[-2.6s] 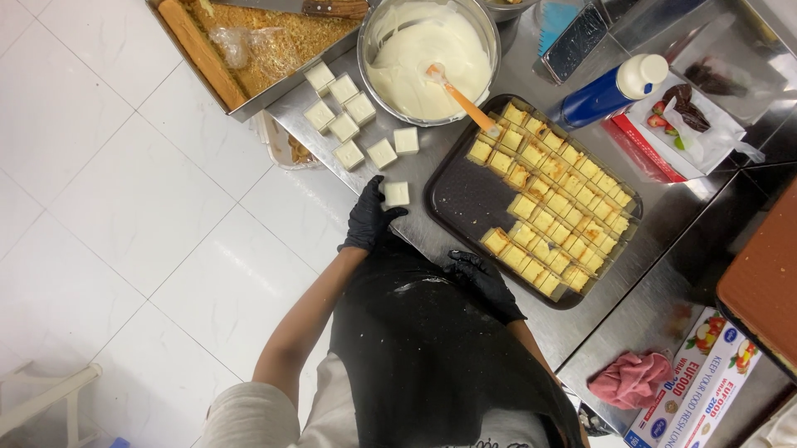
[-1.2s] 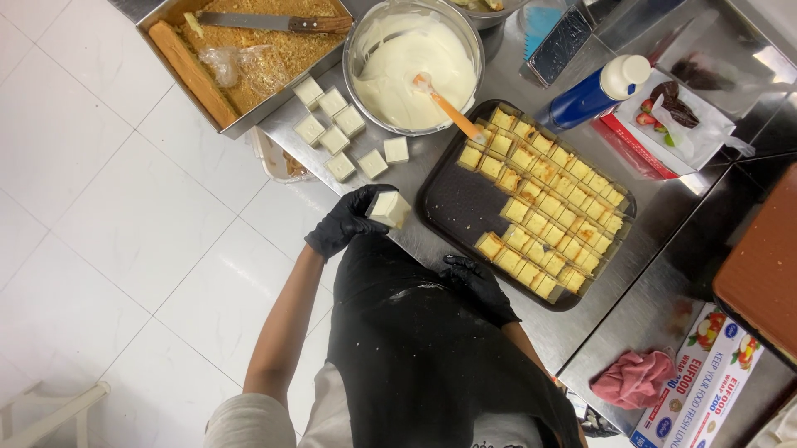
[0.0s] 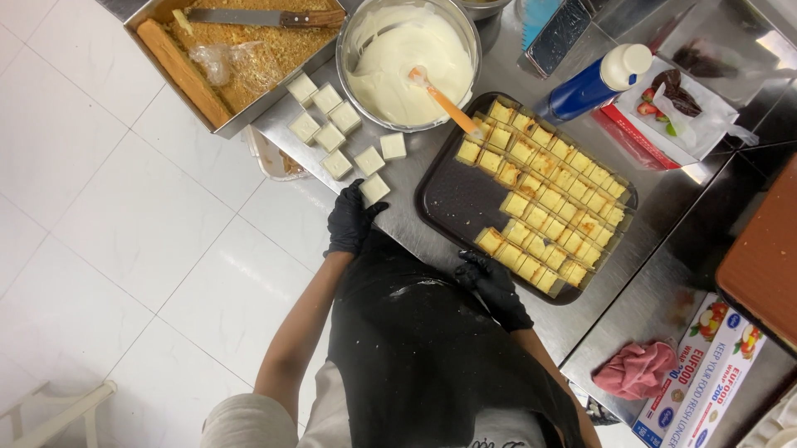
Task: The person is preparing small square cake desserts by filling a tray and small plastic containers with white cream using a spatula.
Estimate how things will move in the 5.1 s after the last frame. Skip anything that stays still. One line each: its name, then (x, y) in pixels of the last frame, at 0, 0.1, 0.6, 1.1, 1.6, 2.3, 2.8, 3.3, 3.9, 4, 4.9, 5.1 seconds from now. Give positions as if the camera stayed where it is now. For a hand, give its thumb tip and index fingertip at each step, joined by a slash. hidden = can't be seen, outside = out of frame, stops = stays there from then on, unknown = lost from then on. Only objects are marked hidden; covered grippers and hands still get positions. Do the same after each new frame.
small square cup of white cream: (374, 189) (371, 189) (347, 183) stops
small clear square cup with sponge cake: (488, 240) (486, 237) (464, 217) (417, 175) stops
steel mixing bowl of white cream: (408, 62) (408, 62) (408, 62) (408, 62) (396, 73) (407, 73) (408, 78) (407, 80) (404, 79) stops
spatula with orange handle: (438, 98) (438, 98) (438, 98) (438, 98) (419, 62) (401, 104) (398, 132) (427, 13) (431, 84) (433, 121) (422, 107) (416, 102)
left hand: (387, 206)/(362, 181) (386, 205)/(358, 180) (378, 199)/(359, 195) (331, 128)/(334, 116) (348, 111)/(349, 96) (353, 105)/(355, 94) (353, 104)/(357, 92) (350, 101)/(354, 87) (349, 103)/(351, 92) (348, 107)/(352, 95) (345, 106)/(347, 98) (344, 105)/(345, 98)
right hand: (468, 271)/(464, 257) (477, 265)/(481, 243) (459, 234)/(470, 192) (455, 173)/(470, 139) (427, 62)/(432, 63) (401, 130)/(399, 111) (411, 140)/(408, 116) (442, 13)/outside (423, 108)/(425, 100) (423, 129)/(428, 108) (427, 134)/(429, 107) (443, 118)/(437, 108)

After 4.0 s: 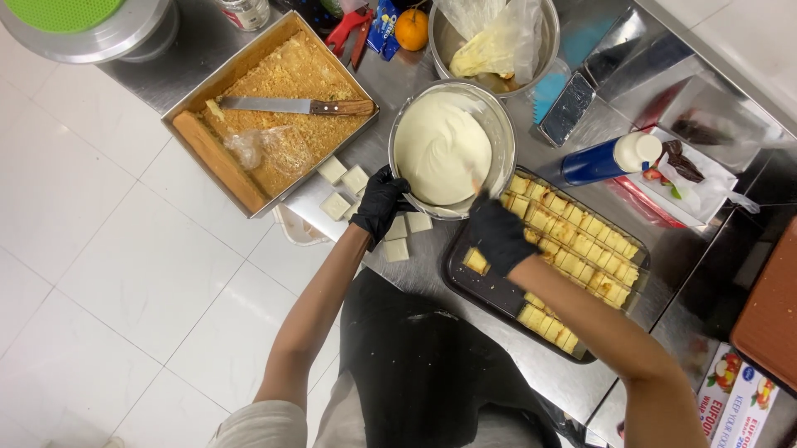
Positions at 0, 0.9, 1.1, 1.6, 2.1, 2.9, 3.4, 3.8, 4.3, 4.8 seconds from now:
steel mixing bowl of white cream: (452, 149) (446, 151) (447, 149) (475, 164) (465, 173) (448, 169) stops
spatula with orange handle: (477, 185) (466, 173) (466, 175) (530, 231) (515, 247) (514, 260) (509, 263) (514, 264) (513, 273) (512, 273)
left hand: (406, 183)/(409, 172) (403, 182)/(403, 174) (403, 183)/(404, 176) (413, 203)/(414, 174) (415, 215)/(408, 168) (409, 214)/(399, 169) (406, 219)/(396, 173) (408, 216)/(403, 174) stops
right hand: (478, 204)/(480, 182) (481, 207)/(481, 181) (505, 203)/(498, 192) (573, 279)/(569, 248) (557, 293)/(551, 270) (558, 310)/(552, 288) (553, 312)/(546, 286) (562, 311)/(554, 294) (564, 324)/(559, 309) (561, 321)/(557, 296)

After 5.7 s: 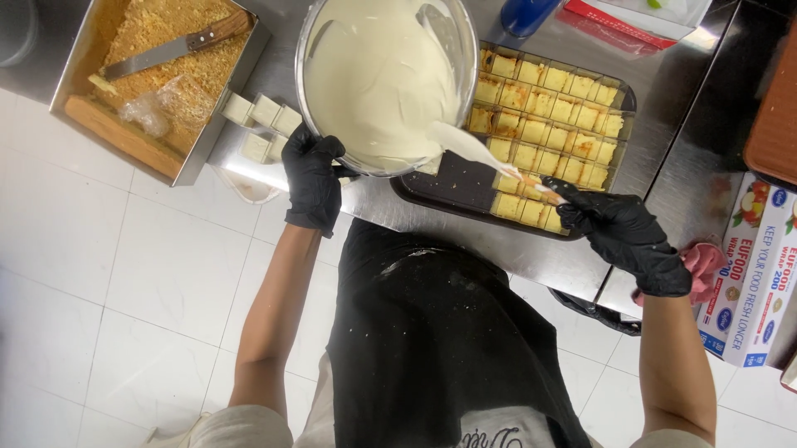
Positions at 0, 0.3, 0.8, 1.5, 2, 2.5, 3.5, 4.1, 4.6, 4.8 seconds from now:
steel mixing bowl of white cream: (386, 77) (468, 72) (494, 68) (487, 71) (483, 70) (477, 66) (473, 41) (521, 85) (513, 89) (514, 89)
spatula with orange handle: (507, 171) (574, 140) (560, 168) (563, 159) (570, 169) (567, 170) (570, 181) (580, 172) (562, 204) (573, 198)
left hand: (336, 142)/(334, 127) (397, 129)/(385, 89) (425, 125)/(403, 72) (426, 132)/(398, 79) (425, 131)/(399, 82) (420, 128)/(393, 81) (414, 116)/(410, 90) (449, 144)/(430, 93) (446, 151)/(429, 95) (445, 151)/(430, 97)
right hand: (581, 203)/(567, 193) (614, 205)/(612, 175) (600, 222)/(594, 214) (602, 210)/(603, 183) (613, 220)/(610, 196) (607, 226)/(606, 203) (610, 235)/(605, 216) (618, 227)/(616, 205) (609, 257)/(601, 238) (625, 251)/(611, 235)

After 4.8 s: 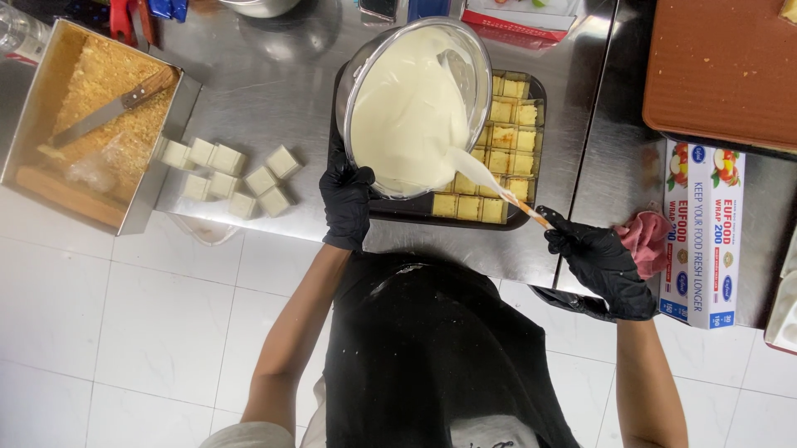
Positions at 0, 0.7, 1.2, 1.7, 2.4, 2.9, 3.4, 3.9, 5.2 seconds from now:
steel mixing bowl of white cream: (415, 107) (415, 104) (412, 97) (417, 98) (414, 97) (416, 95) (410, 93) (399, 89) (426, 127)
spatula with orange handle: (508, 195) (509, 192) (508, 202) (509, 208) (504, 207) (513, 194) (503, 208) (505, 210) (504, 222)
left hand: (368, 174)/(341, 129) (367, 171)/(337, 128) (363, 165)/(331, 119) (374, 164)/(344, 123) (369, 164)/(340, 120) (371, 162)/(343, 119) (360, 159)/(335, 117) (352, 160)/(328, 123) (374, 188)/(350, 149)
right hand: (566, 236)/(552, 224) (566, 235)/(552, 221) (556, 251)/(550, 232) (556, 258)/(551, 243) (564, 252)/(555, 248) (554, 238)/(550, 217) (548, 251)/(542, 234) (553, 254)/(546, 240) (560, 267)/(547, 252)

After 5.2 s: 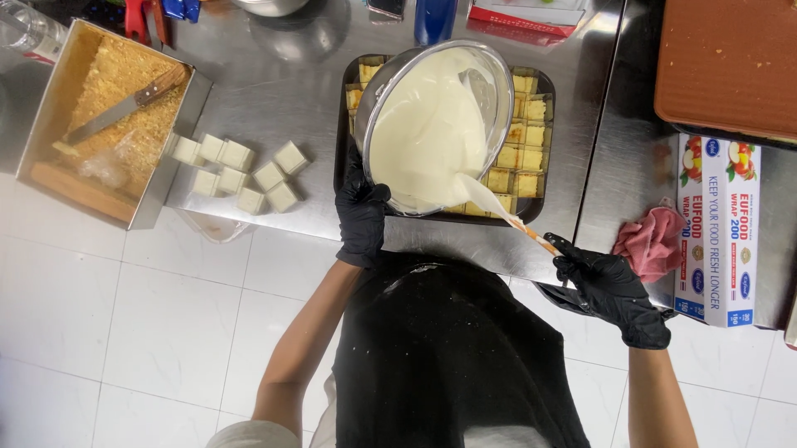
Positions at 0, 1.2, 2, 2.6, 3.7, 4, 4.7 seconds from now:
steel mixing bowl of white cream: (435, 127) (439, 128) (435, 123) (425, 114) (464, 96) stops
spatula with orange handle: (514, 221) (520, 225) (518, 232) (520, 231) (529, 200) (544, 194) (539, 201)
left hand: (384, 187)/(360, 149) (385, 190)/(363, 149) (382, 186)/(356, 142) (373, 181)/(348, 140) (410, 158)/(402, 133) (412, 162)/(406, 142) (410, 158)/(409, 142)
right hand: (573, 267)/(559, 251) (569, 273)/(564, 258) (579, 280)/(571, 270) (580, 281)/(572, 270) (581, 249)/(572, 234) (608, 241)/(593, 230) (599, 243)/(584, 235)

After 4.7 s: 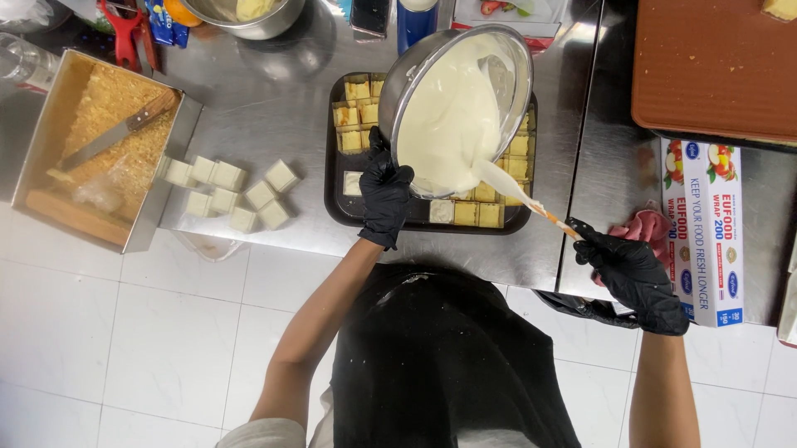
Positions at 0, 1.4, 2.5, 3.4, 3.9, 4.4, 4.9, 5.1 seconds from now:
steel mixing bowl of white cream: (456, 111) (444, 108) (462, 133) (462, 138) (465, 136) (466, 132) (463, 128) (459, 124)
spatula with orange handle: (534, 205) (526, 218) (551, 190) (537, 238) (529, 232) (533, 228) (539, 239) (535, 241)
left hand: (405, 167)/(403, 152) (389, 159)/(382, 144) (398, 187)/(395, 171) (401, 195)/(387, 156) (405, 192)/(390, 152) (404, 190)/(385, 148) (401, 183)/(394, 154) (399, 180)/(389, 150)
right hand: (596, 246)/(581, 238) (578, 267)/(570, 253) (599, 248)/(594, 233) (611, 278)/(593, 269) (579, 282)/(572, 275) (603, 267)/(586, 259) (615, 277)/(600, 271) (611, 279)/(598, 272)

